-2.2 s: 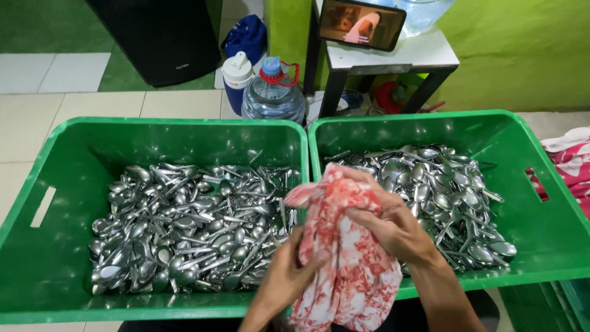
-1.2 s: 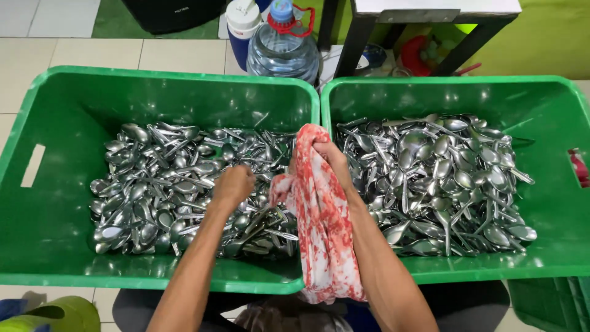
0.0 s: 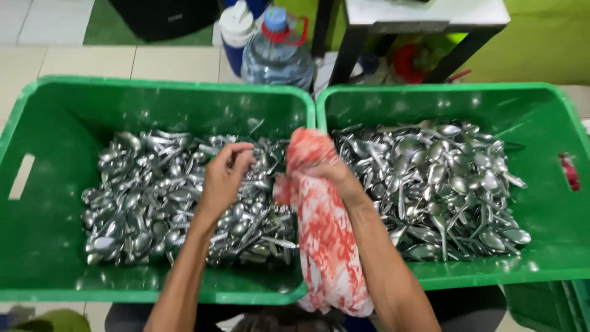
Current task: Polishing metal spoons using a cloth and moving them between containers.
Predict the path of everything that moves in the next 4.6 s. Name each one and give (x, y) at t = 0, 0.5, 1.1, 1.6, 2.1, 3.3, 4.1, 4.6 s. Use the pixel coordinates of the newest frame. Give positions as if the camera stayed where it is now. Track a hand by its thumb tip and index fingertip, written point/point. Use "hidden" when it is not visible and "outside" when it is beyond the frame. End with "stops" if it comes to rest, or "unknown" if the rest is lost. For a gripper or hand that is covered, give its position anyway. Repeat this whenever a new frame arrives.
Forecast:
red and white cloth: (324, 223) (319, 222) (319, 224) (314, 221) (317, 223) (296, 228) (302, 228) (297, 219)
handful of metal spoons: hidden hidden hidden hidden (218, 171) (229, 169) (237, 170) (244, 170)
left hand: (253, 160)/(253, 151) (246, 195)/(251, 193) (243, 191)/(249, 186) (243, 188)/(244, 181) (227, 172)/(224, 173) (225, 176)/(232, 188) (232, 180)/(233, 190) (237, 182)/(244, 190)
right hand: (294, 175)/(289, 162) (298, 139)/(296, 165) (307, 146)/(290, 153) (307, 148)/(289, 155) (305, 146)/(290, 158) (254, 145)/(253, 127) (257, 145)/(261, 130) (263, 140)/(267, 127)

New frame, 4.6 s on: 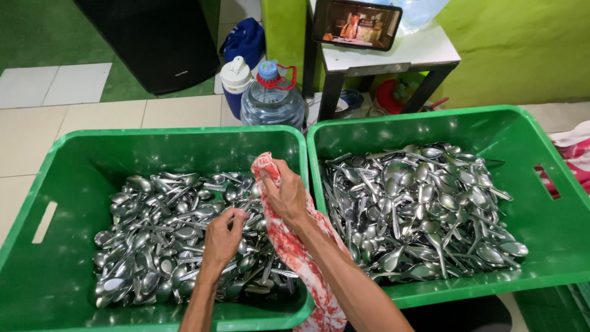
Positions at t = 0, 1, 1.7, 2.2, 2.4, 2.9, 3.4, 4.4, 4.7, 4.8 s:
red and white cloth: (299, 247) (304, 251) (304, 256) (302, 256) (303, 254) (301, 259) (302, 254) stops
handful of metal spoons: (247, 205) (244, 206) (242, 208) (234, 215) (235, 211) (241, 208) (247, 188) (242, 204) (240, 198) (240, 199)
left hand: (241, 217)/(249, 224) (234, 212)/(246, 224) (239, 219)/(243, 221) (231, 216)/(240, 223) (234, 216)/(238, 220) (236, 215)/(244, 227) (229, 212)/(238, 229) (229, 218)/(237, 231) (220, 217)/(227, 237) (223, 217)/(231, 235)
right hand: (262, 176)/(266, 165) (260, 188)/(261, 176) (250, 200)/(252, 194) (244, 208)/(236, 194) (255, 200)/(242, 191) (252, 201)/(247, 192) (248, 194)/(246, 183) (270, 189)/(258, 176) (272, 180)/(273, 170) (267, 183)/(265, 172)

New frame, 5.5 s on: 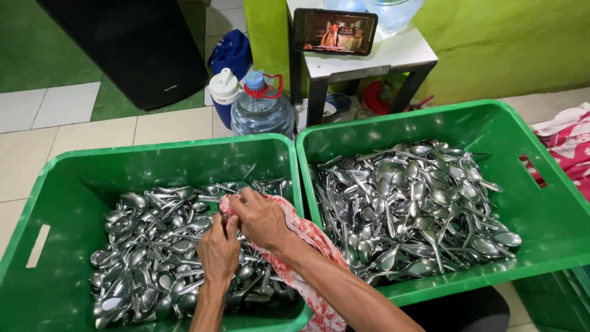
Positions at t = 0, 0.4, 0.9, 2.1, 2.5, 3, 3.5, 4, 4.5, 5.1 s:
handful of metal spoons: (226, 217) (259, 187) (257, 183) (228, 210) (230, 220) (234, 218) (227, 213) (228, 211) (228, 197) (223, 215)
left hand: (232, 222)/(234, 227) (276, 241)/(259, 253) (273, 237)/(266, 225) (222, 224)/(230, 242) (227, 227)/(232, 245) (232, 230)/(231, 237) (224, 229)/(228, 226) (223, 223)/(235, 230) (234, 227)/(231, 214) (208, 217)/(232, 208)
right hand: (233, 207)/(234, 202) (254, 185)/(253, 187) (256, 182)/(252, 183) (253, 193)/(243, 186) (248, 199)/(242, 187) (253, 198)/(246, 190) (235, 211)/(232, 207) (240, 206)/(241, 201) (246, 196)/(245, 185) (226, 227)/(224, 215)

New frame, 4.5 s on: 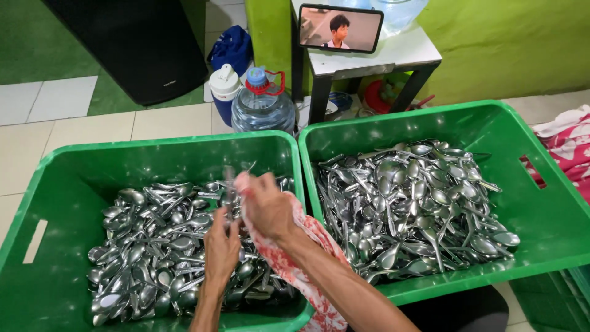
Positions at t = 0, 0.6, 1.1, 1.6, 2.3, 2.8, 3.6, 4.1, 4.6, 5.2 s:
red and white cloth: (290, 256) (293, 262) (294, 264) (304, 264) (303, 267) (304, 266) (293, 256) (292, 253) stops
handful of metal spoons: (229, 194) (224, 212) (198, 210) (189, 220) hidden hidden hidden hidden hidden hidden
left hand: (235, 224)/(232, 211) (209, 214)/(233, 205) (207, 213)/(209, 209) (185, 215)/(182, 217) unknown
right hand: (247, 193)/(246, 182) (227, 224)/(225, 212) (230, 226)/(235, 223) (241, 242)/(253, 249) (244, 240)/(249, 243) (246, 241)/(251, 238) (261, 199)/(261, 185) stops

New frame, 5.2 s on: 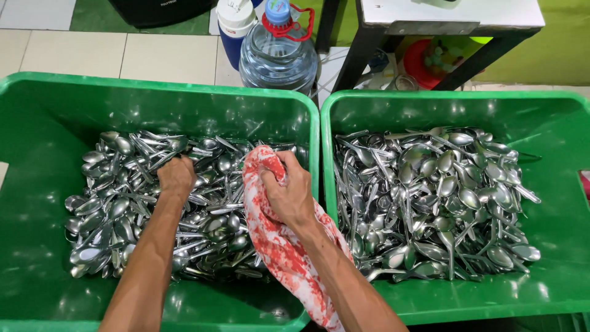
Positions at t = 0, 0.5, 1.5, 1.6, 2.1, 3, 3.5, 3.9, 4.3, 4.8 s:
red and white cloth: (288, 240) (290, 240) (296, 248) (296, 249) (298, 245) stops
handful of metal spoons: (171, 157) (172, 153) (233, 172) (236, 174) (244, 180) (242, 177) (244, 188) (242, 187) (235, 174) (245, 178)
left hand: (186, 165)/(184, 172) (168, 167)/(167, 170) (227, 185)/(233, 200) (227, 188)/(235, 201) (237, 191)/(240, 208) (238, 194)/(243, 206) (235, 200)/(248, 208) (234, 194)/(237, 211) (215, 189)/(222, 208) (234, 196)/(233, 194)
right hand: (260, 175)/(264, 162) (258, 176)/(255, 161) (255, 174)/(252, 163) (245, 183)/(241, 174) (256, 174)/(255, 165) (266, 169)/(269, 159) (261, 177)/(264, 168) (251, 186)/(254, 176) (282, 152)/(282, 154) (267, 157)/(272, 159)

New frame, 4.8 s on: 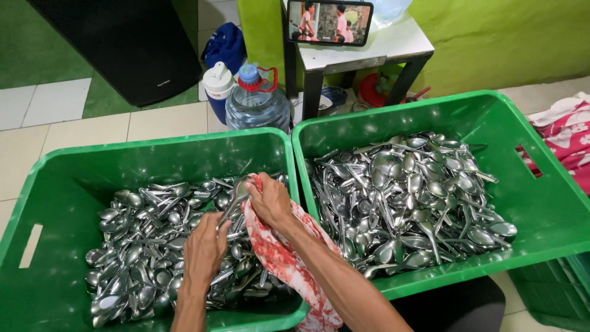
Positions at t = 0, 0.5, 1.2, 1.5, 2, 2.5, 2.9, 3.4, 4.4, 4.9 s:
handful of metal spoons: (231, 205) (227, 213) (226, 210) (231, 210) (214, 213) (244, 209) (248, 220) (247, 218) (219, 201) (234, 223)
left hand: (223, 222)/(223, 222) (228, 222)/(234, 233) (225, 221)/(229, 234) (222, 223)/(229, 239) (195, 220)/(211, 229) (255, 229)/(258, 238) (251, 231)/(257, 230) (248, 230)/(259, 225) (213, 219)/(226, 223) (224, 225)/(233, 235)
right hand: (248, 183)/(253, 184) (231, 206)/(227, 200) (232, 207)/(224, 199) (257, 185)/(249, 173) (241, 191)/(241, 192) (251, 180)/(260, 192) (251, 182)/(255, 190) (252, 184)/(255, 191) (228, 220)/(231, 216) (236, 198)/(238, 199)

